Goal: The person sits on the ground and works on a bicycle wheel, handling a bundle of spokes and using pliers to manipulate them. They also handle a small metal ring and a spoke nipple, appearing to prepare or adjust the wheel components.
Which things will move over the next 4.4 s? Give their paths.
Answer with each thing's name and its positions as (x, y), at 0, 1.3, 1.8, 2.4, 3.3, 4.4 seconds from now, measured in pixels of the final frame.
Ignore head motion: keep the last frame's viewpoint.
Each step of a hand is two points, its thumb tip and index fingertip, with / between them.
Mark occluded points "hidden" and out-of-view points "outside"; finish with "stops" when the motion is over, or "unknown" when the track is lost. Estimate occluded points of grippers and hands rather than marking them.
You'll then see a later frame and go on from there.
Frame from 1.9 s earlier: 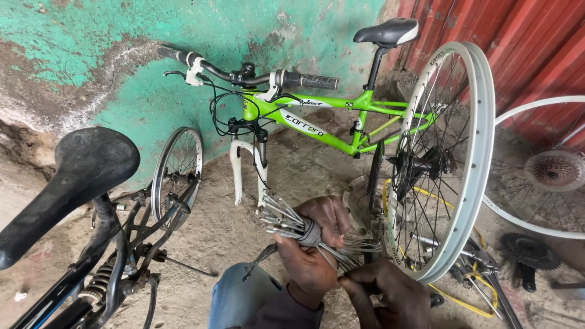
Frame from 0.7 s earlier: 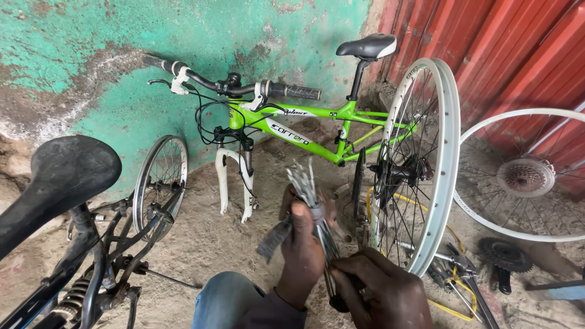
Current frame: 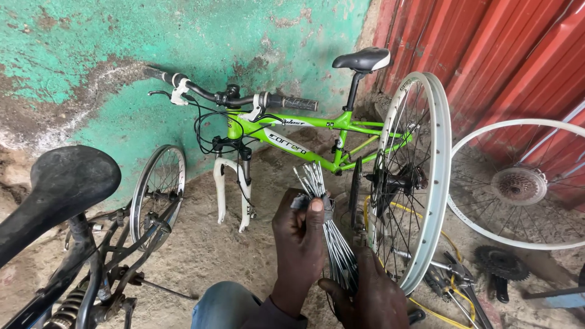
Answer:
bundle of metal spokes tied with a grey strip: (329, 228) (355, 235) (370, 218) (376, 223) (373, 254) (382, 251)
left hand: (319, 204)/(324, 209) (340, 207)/(348, 209) (354, 249)/(358, 217) (355, 235)/(374, 200) (379, 238)/(389, 244) (388, 243)/(388, 253)
right hand: (323, 289)/(355, 248) (359, 248)/(355, 243) (379, 235)/(379, 225) (383, 229)/(395, 213) (386, 233)/(392, 208) (393, 234)/(398, 228)

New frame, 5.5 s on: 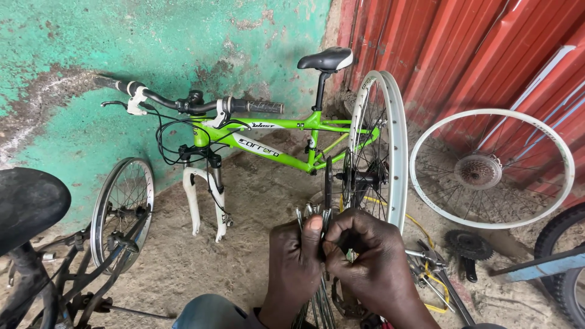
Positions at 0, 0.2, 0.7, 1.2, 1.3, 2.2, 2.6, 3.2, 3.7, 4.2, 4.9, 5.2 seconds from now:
bundle of metal spokes tied with a grey strip: (319, 270) (321, 269) (331, 272) (335, 262) (333, 262) (330, 264) (332, 263) (339, 261) (339, 262) (335, 262) (330, 269) (330, 267)
left hand: (320, 222)/(319, 259) (325, 221)/(326, 257) (330, 245)/(326, 256) (341, 248)/(348, 243) (335, 244)/(344, 230) (337, 243)/(346, 231) (338, 246)/(347, 238) (316, 232)/(358, 247) (323, 241)/(354, 258) (321, 239)/(346, 269) (311, 233)/(338, 249) (314, 232)/(338, 245)
right hand: (332, 260)/(331, 248) (332, 256)/(331, 239) (339, 245)/(343, 243) (347, 235)/(347, 228) (341, 235)/(338, 215) (341, 236)/(341, 232) (345, 239)/(347, 238) (360, 225)/(360, 223) (355, 223)/(356, 223) (352, 226)/(348, 224) (342, 237)/(344, 233) (343, 240)/(342, 228)

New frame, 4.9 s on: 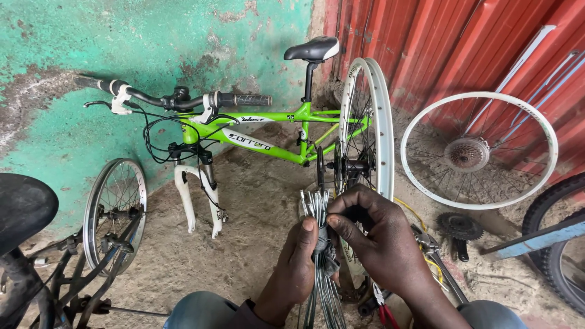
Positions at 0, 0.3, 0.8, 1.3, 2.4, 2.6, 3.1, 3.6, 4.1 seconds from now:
bundle of metal spokes tied with a grey strip: (322, 256) (322, 255) (304, 242) (275, 238) (288, 233) (290, 232) (298, 230) (310, 236) (309, 234)
left hand: (302, 222)/(330, 236) (304, 221)/(330, 232) (271, 210)/(303, 225) (234, 212)/(275, 207) (256, 197)/(279, 196) (266, 200)/(282, 193) (280, 199)/(295, 189) (300, 209)/(303, 207) (302, 208)/(309, 206)
right hand: (332, 224)/(334, 220) (333, 227)/(331, 214) (326, 231)/(329, 221) (281, 261)/(291, 221) (308, 256)/(294, 228) (308, 257)/(299, 239) (312, 253)/(304, 246) (315, 228)/(310, 210) (304, 242)/(307, 202)

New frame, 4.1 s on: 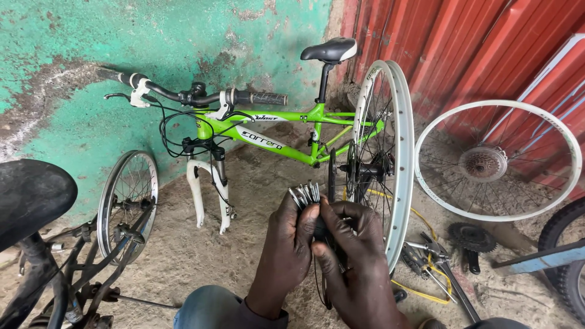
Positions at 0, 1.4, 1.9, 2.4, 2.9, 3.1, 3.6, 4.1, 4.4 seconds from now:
bundle of metal spokes tied with a grey strip: (323, 236) (335, 253) (320, 263) (308, 243) (324, 246) (339, 253) stops
black-handled screwdriver: hidden hidden hidden (384, 270) (417, 236) (471, 170) (406, 221) (387, 222) (387, 224)
left hand: (317, 210)/(324, 208) (328, 220)/(321, 230) (308, 236)/(319, 231) (321, 238)/(322, 224) (327, 224)/(323, 224) (333, 225)/(336, 230) (336, 249)/(336, 246) (340, 250)/(336, 227) (339, 249)/(334, 227)
right hand: (318, 244)/(322, 204) (342, 229)/(342, 215) outside (381, 280)/(384, 285) (404, 230)/(413, 237) (458, 167)/(459, 172) (406, 228)/(403, 220) (389, 230)/(384, 222) (390, 231)/(385, 223)

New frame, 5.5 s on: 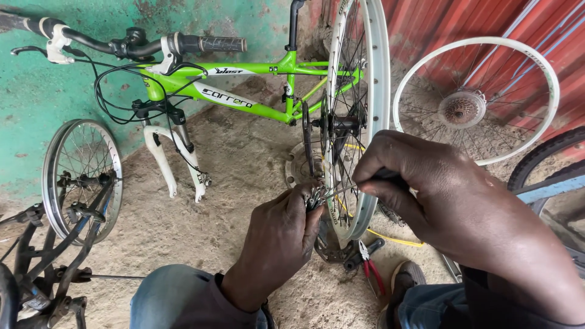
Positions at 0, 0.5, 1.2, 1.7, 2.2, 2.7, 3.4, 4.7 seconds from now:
bundle of metal spokes tied with a grey strip: (317, 210) (322, 212) (321, 210) (318, 211) (319, 213) (321, 222) (318, 217) (316, 215)
black-handled screwdriver: (373, 177) (374, 180) (374, 177) (370, 176) (366, 187) (361, 177) (375, 186) (368, 177)
left hand: (319, 205)/(316, 183) (324, 208)/(319, 187) (323, 208)/(316, 192) (320, 208)/(316, 190) (324, 211)/(317, 189) (323, 217)/(318, 189) (317, 214)/(314, 194) (316, 209)/(314, 192)
right hand: (374, 193)/(369, 189) (366, 188)/(371, 183) (349, 193)/(372, 164) (348, 191)/(367, 169) (361, 197)/(360, 192) (354, 191)/(359, 166) (383, 203)/(365, 191) (342, 189)/(366, 161)

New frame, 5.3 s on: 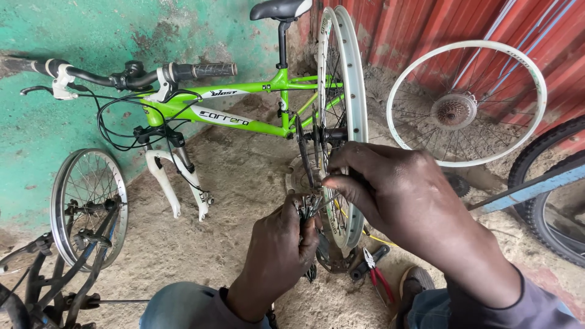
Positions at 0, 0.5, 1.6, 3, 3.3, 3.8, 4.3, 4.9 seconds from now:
bundle of metal spokes tied with a grey strip: (310, 225) (311, 225) (309, 224) (310, 223) (296, 216) (288, 213) (289, 213) (281, 225)
black-handled screwdriver: (343, 181) (350, 182) (350, 183) (353, 187) (370, 158) (315, 201) (312, 198) (311, 215)
left hand: (310, 218)/(306, 197) (310, 218)/(301, 197) (309, 215)/(300, 195) (312, 216)/(305, 197) (297, 207)/(281, 188) (288, 207)/(275, 192) (289, 213)/(280, 194) (280, 212)/(273, 193)
right hand: (330, 185)/(339, 169) (329, 191)/(350, 169) (325, 195)/(346, 169) (336, 193)/(336, 163) (362, 174)/(357, 157) (295, 206)/(298, 203) (299, 208)/(300, 208) (287, 215)/(276, 207)

